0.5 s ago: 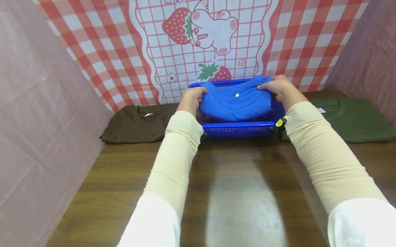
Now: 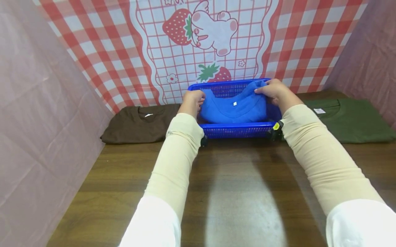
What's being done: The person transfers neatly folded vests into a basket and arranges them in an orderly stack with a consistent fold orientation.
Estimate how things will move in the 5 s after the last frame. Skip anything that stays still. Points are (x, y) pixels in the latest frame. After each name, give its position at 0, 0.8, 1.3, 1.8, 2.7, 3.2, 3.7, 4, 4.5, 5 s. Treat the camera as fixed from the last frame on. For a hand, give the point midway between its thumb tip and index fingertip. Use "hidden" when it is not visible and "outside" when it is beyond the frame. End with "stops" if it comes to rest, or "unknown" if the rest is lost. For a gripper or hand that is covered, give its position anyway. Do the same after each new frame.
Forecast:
left hand: (206, 97) (209, 96) (210, 94) (211, 91) (219, 98) (224, 105) (227, 109) (233, 112) (246, 120) (259, 129)
right hand: (260, 88) (264, 86) (264, 88) (270, 88) (283, 97) (289, 102) (293, 106) (297, 108) (304, 111) (314, 113)

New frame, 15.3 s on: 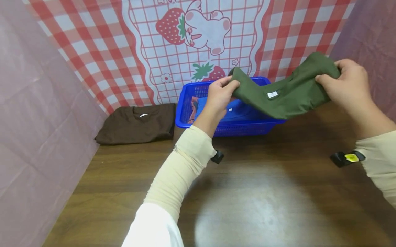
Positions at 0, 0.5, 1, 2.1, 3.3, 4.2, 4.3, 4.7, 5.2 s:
folded dark green vest: (286, 97) (268, 98) (252, 96) (231, 105) (231, 110) stops
left hand: (242, 81) (227, 82) (215, 81) (200, 92) (197, 102) (202, 103) (204, 105) (207, 112) (203, 116)
right hand: (328, 73) (306, 73) (289, 73) (266, 86) (272, 98) (266, 103) (264, 105) (256, 109) (245, 110)

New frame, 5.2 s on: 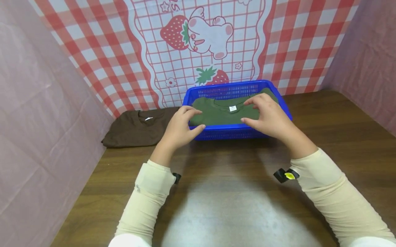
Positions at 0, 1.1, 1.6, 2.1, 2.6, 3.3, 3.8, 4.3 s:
left hand: (206, 119) (189, 118) (178, 116) (167, 114) (154, 113) (146, 116) (145, 116) (142, 116)
right hand: (247, 113) (233, 112) (229, 115) (224, 118) (217, 120) (203, 124) (191, 132) (183, 141)

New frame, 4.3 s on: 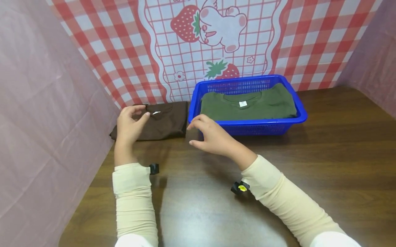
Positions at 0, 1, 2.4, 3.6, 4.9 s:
folded brown vest: (152, 123) (152, 123) (152, 127) (152, 130) (149, 134)
left hand: (151, 110) (130, 121) (119, 144) unknown
right hand: (193, 136) (185, 136) (187, 141) (188, 134) (179, 139)

